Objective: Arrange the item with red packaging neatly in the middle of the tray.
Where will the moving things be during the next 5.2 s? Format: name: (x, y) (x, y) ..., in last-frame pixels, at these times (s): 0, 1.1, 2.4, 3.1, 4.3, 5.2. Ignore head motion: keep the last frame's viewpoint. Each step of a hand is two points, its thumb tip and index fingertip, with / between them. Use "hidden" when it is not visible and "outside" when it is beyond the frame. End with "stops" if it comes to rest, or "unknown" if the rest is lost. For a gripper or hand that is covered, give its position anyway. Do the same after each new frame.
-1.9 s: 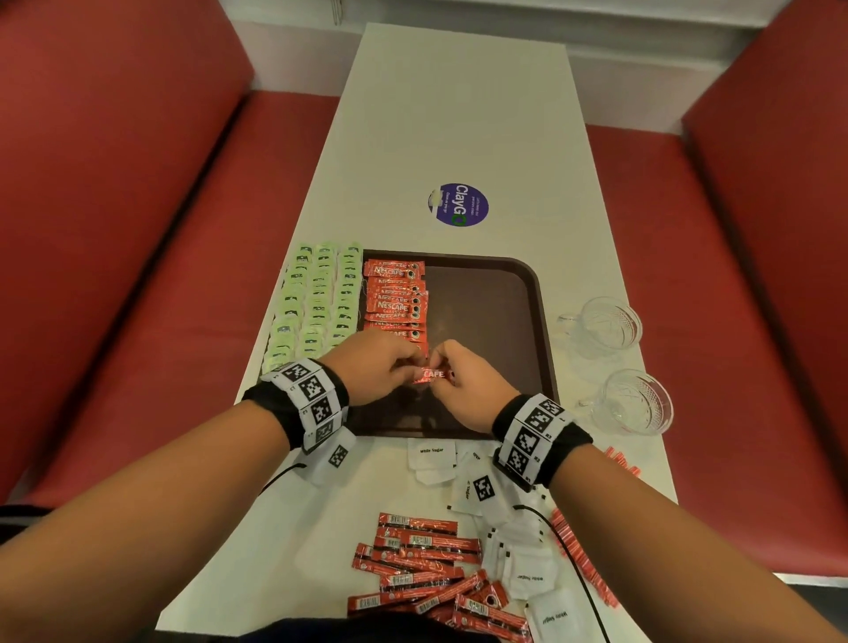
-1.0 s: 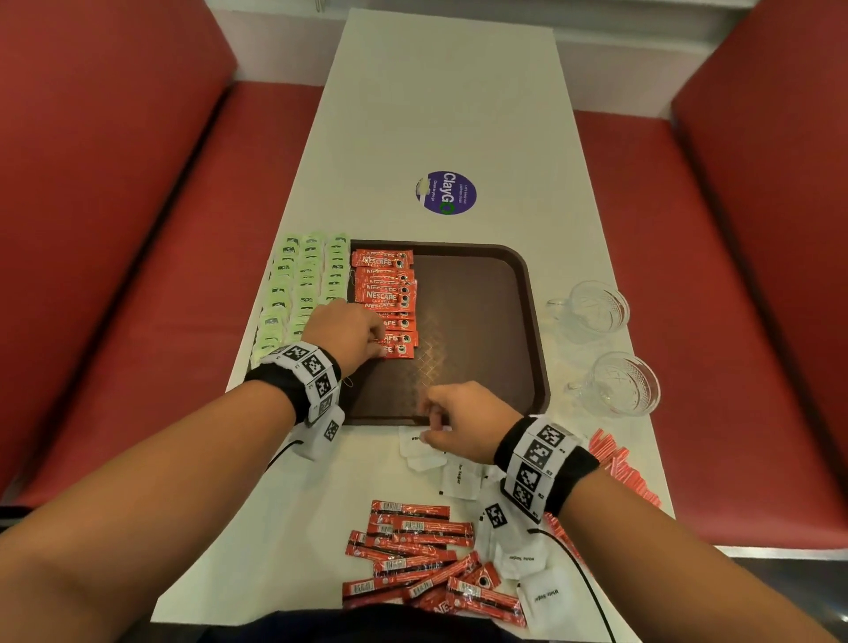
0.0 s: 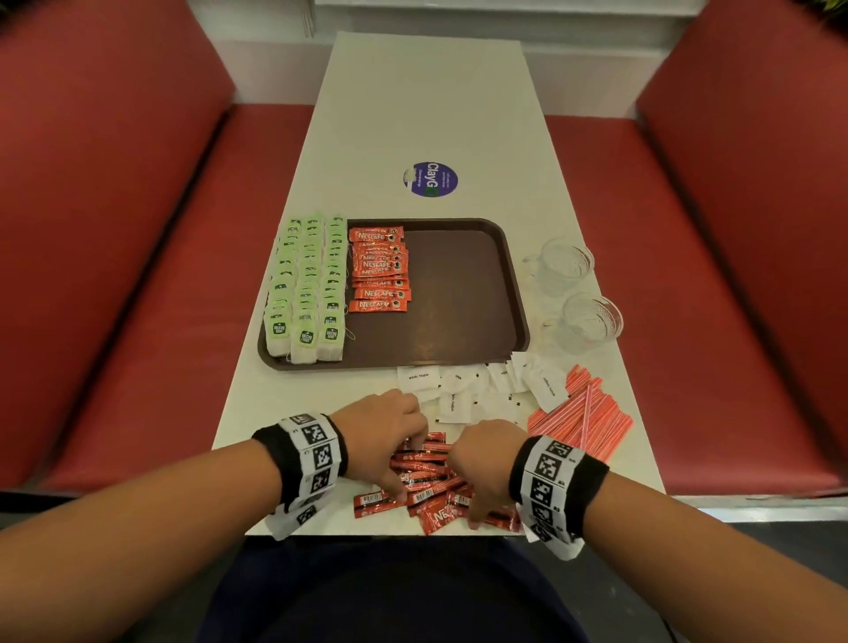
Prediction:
red Nescafe sachet: hidden (391, 412) (386, 308) (394, 311) (383, 302) (383, 302)
red Nescafe sachet: hidden (403, 395) hidden (423, 323) (391, 330) (388, 320)
left hand: (407, 502)/(413, 450) (381, 429)/(373, 423) (375, 309)/(371, 302) (394, 300)/(389, 291) (382, 323)/(378, 312) (375, 382)/(376, 370)
right hand: (469, 521)/(476, 479) (404, 400)/(413, 400) (436, 323)/(441, 322) (433, 329)/(430, 320) (423, 331)/(418, 322) (402, 385)/(402, 365)

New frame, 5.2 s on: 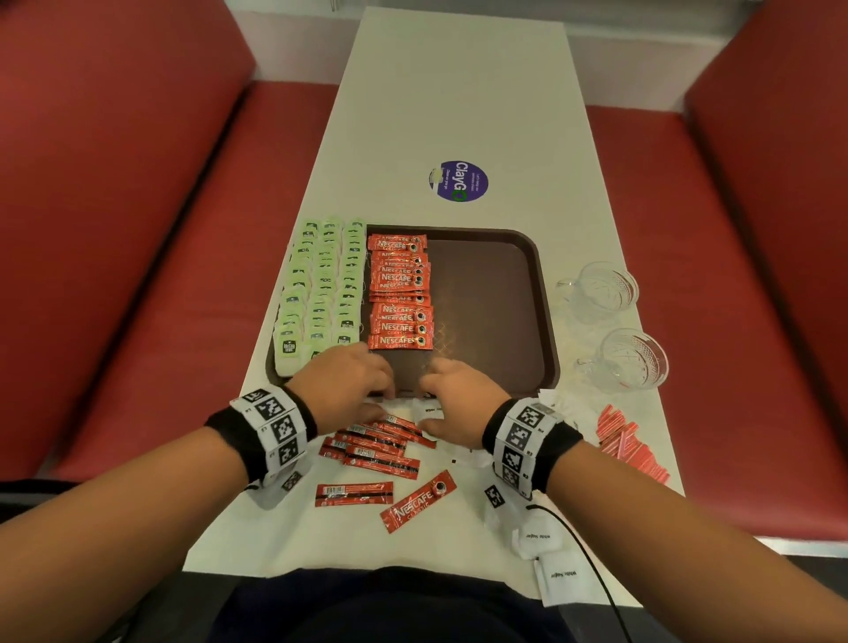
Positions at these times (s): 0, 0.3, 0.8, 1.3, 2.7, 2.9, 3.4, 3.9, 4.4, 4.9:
red Nescafe sachet: (409, 430) (399, 428) (402, 386) (413, 378) (435, 347) (427, 348) (423, 351) (405, 359) stops
red Nescafe sachet: (391, 434) (391, 434) (385, 422) (387, 424) (409, 352) (411, 345) stops
red Nescafe sachet: (419, 501) (419, 501) (419, 501) (419, 501) (419, 501) (419, 501) (419, 501) (419, 501) (411, 507) (416, 483)
left hand: (388, 417)/(390, 402) (387, 431)/(382, 420) (370, 427)/(373, 409) (373, 426)/(373, 417) (401, 345)/(394, 341) (404, 349)/(398, 344) (416, 353)/(414, 350) (397, 358)/(390, 351) (403, 374)/(400, 370) (377, 480)/(380, 456)
right hand: (418, 422)/(418, 396) (399, 446)/(408, 427) (426, 398)/(411, 394) (412, 387)/(420, 386) (447, 359)/(450, 359) (441, 358)/(446, 355) (430, 357)/(432, 353) (421, 424)/(422, 404) (423, 492)/(420, 456) (440, 482)/(436, 482)

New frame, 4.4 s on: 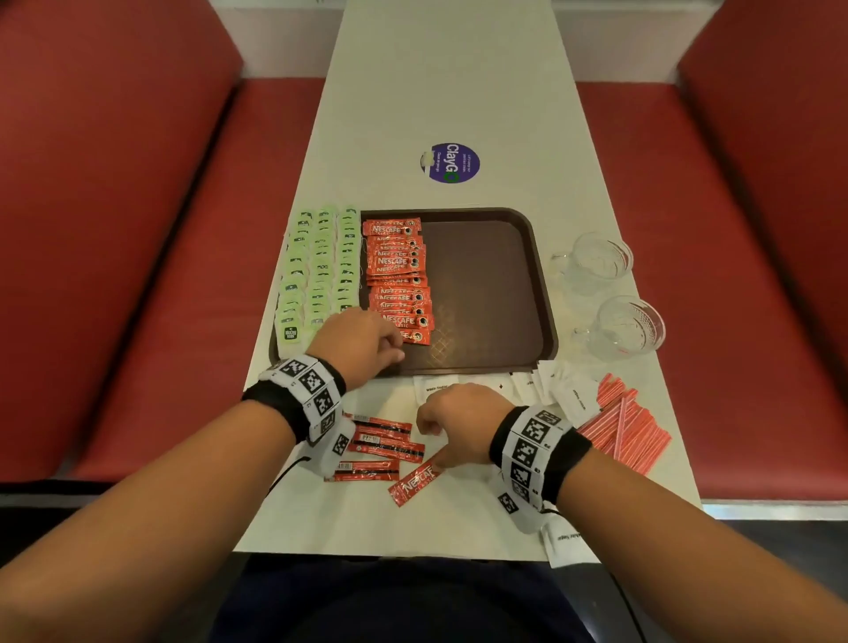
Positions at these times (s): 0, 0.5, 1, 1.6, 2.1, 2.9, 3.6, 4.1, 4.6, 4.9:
red Nescafe sachet: (417, 480) (421, 458) (444, 366) (436, 332) (456, 322) (447, 332) (407, 350) (404, 351) (392, 351) (399, 351)
red Nescafe sachet: (388, 444) (390, 444) (408, 386) (399, 352) (407, 354) (411, 338) (401, 338) stops
red Nescafe sachet: (380, 426) (380, 426) (380, 426) (380, 426) (380, 426) (380, 426) (380, 426) (380, 426) (380, 426) (367, 411)
red Nescafe sachet: (386, 452) (386, 452) (386, 452) (386, 452) (386, 452) (386, 452) (386, 452) (386, 452) (386, 452) (358, 432)
left hand: (403, 352)/(400, 349) (383, 456)/(385, 434) (388, 392)/(383, 394) (388, 359)/(383, 354) (397, 341)/(394, 338) (406, 327)/(401, 322) (393, 337)/(388, 337) (399, 349)/(373, 301) (373, 353)/(367, 344) (355, 438)/(357, 415)
right hand: (428, 464)/(424, 431) (445, 455)/(440, 455) (444, 374)/(436, 374) (415, 348)/(417, 357) (455, 329)/(456, 325) (452, 335)/(453, 335) (451, 334)/(449, 330) (428, 335)/(429, 328) (401, 357)/(404, 343) (381, 410)/(378, 391)

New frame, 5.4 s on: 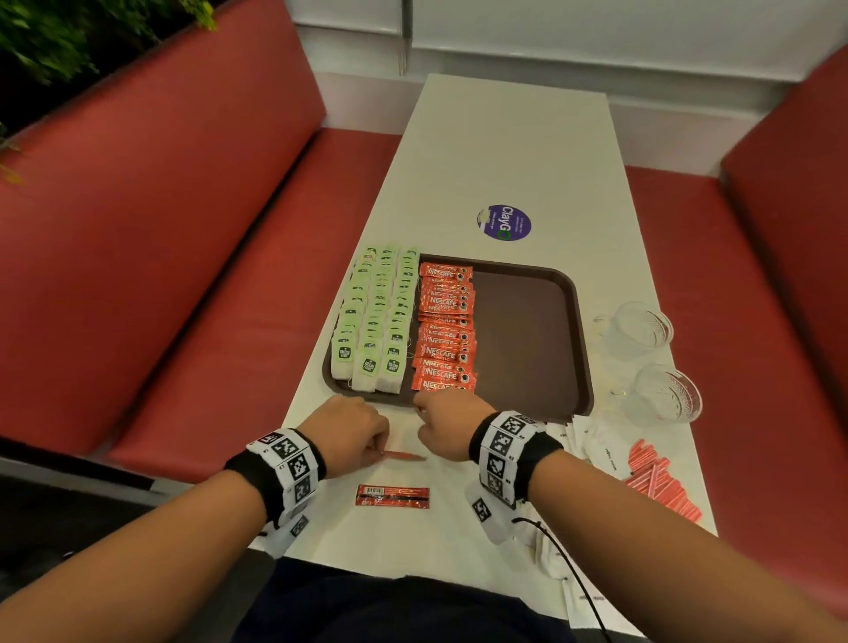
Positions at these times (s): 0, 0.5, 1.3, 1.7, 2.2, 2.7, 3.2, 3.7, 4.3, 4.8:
red Nescafe sachet: (439, 412) (473, 387) (485, 373) (491, 366) (452, 382) (451, 392) (439, 385) (439, 385) hidden hidden
red Nescafe sachet: (400, 456) (440, 397) (452, 392) (456, 381) (450, 373) (450, 373) (450, 373) (450, 373) hidden hidden
red Nescafe sachet: (392, 496) (392, 496) (392, 496) (392, 496) (392, 496) (392, 496) (392, 496) (415, 447) (447, 387) (446, 394)
left hand: (383, 451)/(379, 446) (424, 407)/(418, 400) (445, 386)/(441, 370) (458, 369)/(447, 363) (442, 373)/(437, 373) (446, 384)/(442, 375) (414, 471)/(410, 444) (405, 450)/(398, 444) (435, 378)/(433, 376) (438, 374)/(428, 368)
right hand: (426, 425)/(424, 424) (452, 391)/(452, 398) (520, 368)/(514, 394) (493, 371)/(495, 383) (489, 385)/(488, 382) (498, 409)/(494, 408) (466, 410)/(470, 399) (420, 441)/(438, 459) (481, 393)/(481, 392) (503, 402)/(502, 411)

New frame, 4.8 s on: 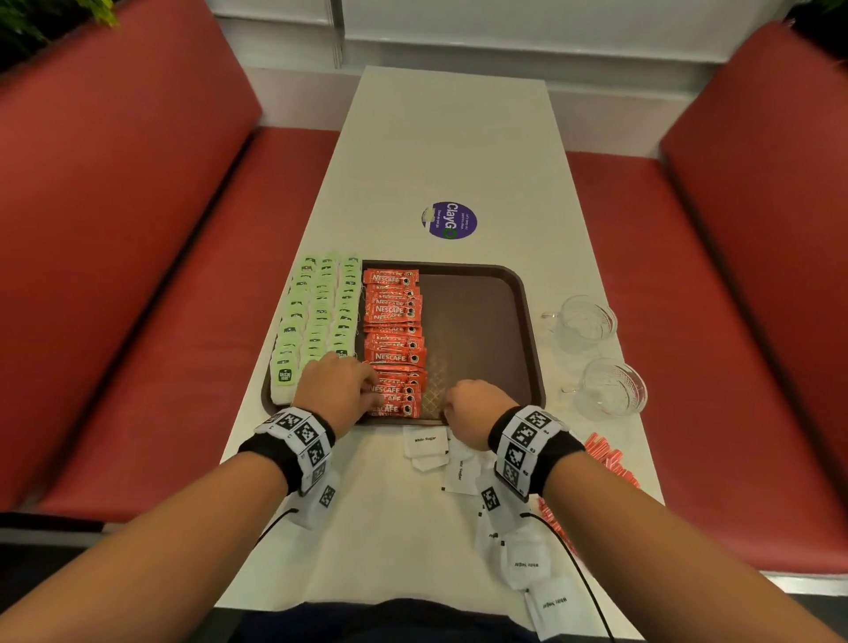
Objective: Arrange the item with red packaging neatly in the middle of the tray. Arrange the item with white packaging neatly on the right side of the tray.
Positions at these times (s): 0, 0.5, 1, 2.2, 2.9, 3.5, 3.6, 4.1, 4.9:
white sugar packets: hidden hidden hidden hidden hidden hidden hidden (574, 608) (476, 366)
white sugar packets: hidden hidden hidden hidden (463, 446) (581, 437) (608, 450) (609, 458) (528, 365)
left hand: (385, 389)/(375, 383) (361, 356)/(359, 361) (370, 336)/(361, 344) (437, 457)/(438, 437) (421, 461)/(410, 449) (553, 484)/(538, 477) (574, 569)/(574, 551) (552, 620)/(580, 599) (474, 353)/(475, 355)
right hand: (454, 411)/(455, 420) (426, 383)/(429, 392) (435, 365)/(440, 376) (471, 430)/(475, 421) (467, 448)/(471, 443) (571, 446)/(594, 455) (596, 458)/(623, 466) (614, 474)/(621, 477) (518, 374)/(524, 369)

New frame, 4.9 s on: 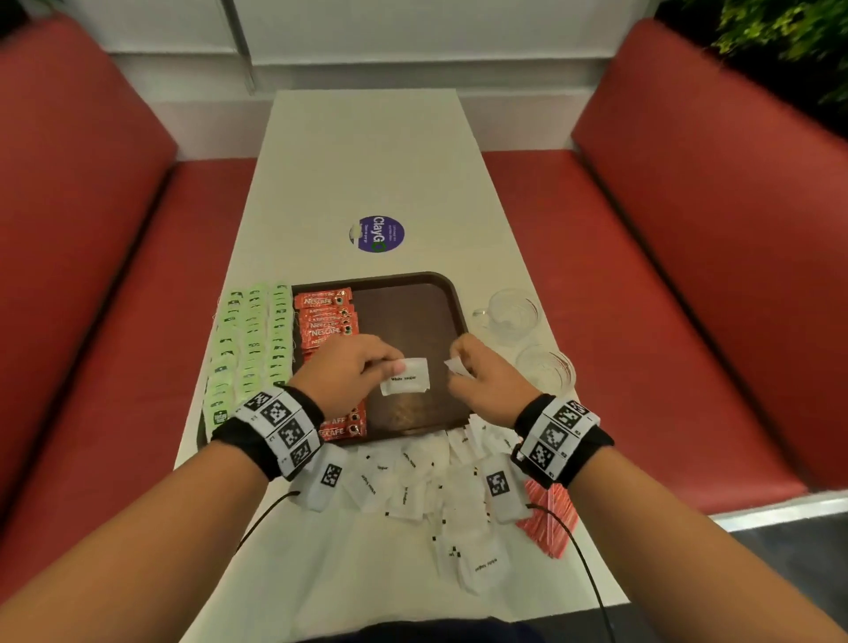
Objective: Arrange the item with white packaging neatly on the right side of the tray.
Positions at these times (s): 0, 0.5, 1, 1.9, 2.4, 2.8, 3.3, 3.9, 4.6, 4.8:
white sugar packets: (404, 377) (373, 315) (379, 295) stops
white sugar packets: (457, 366) (412, 334) (416, 330) (377, 291) (385, 296) (386, 302) (374, 307) stops
white sugar packets: (367, 484) (367, 484) (367, 484) (367, 484) (367, 484) (367, 484) (367, 484) (327, 481) (294, 440) (308, 415)
white sugar packets: (413, 459) (413, 459) (413, 459) (413, 459) (413, 459) (413, 459) (382, 462) (366, 471) (353, 457) (360, 402)
left hand: (402, 363)/(405, 365) (364, 314)/(365, 308) (371, 295)/(355, 280) (368, 290)/(365, 286) (382, 294)/(377, 285) (391, 298)/(387, 293) (377, 506)/(364, 466) (331, 492)/(326, 480) (293, 427)/(309, 413) (307, 401)/(315, 378)
right hand: (448, 377)/(454, 371) (403, 339)/(407, 327) (417, 330)/(415, 325) (410, 379)/(407, 360) (428, 432)/(422, 429) (418, 434)/(413, 427) (385, 462)/(400, 455) (384, 477)/(387, 470) (355, 470)/(357, 461) (356, 413)/(347, 405)

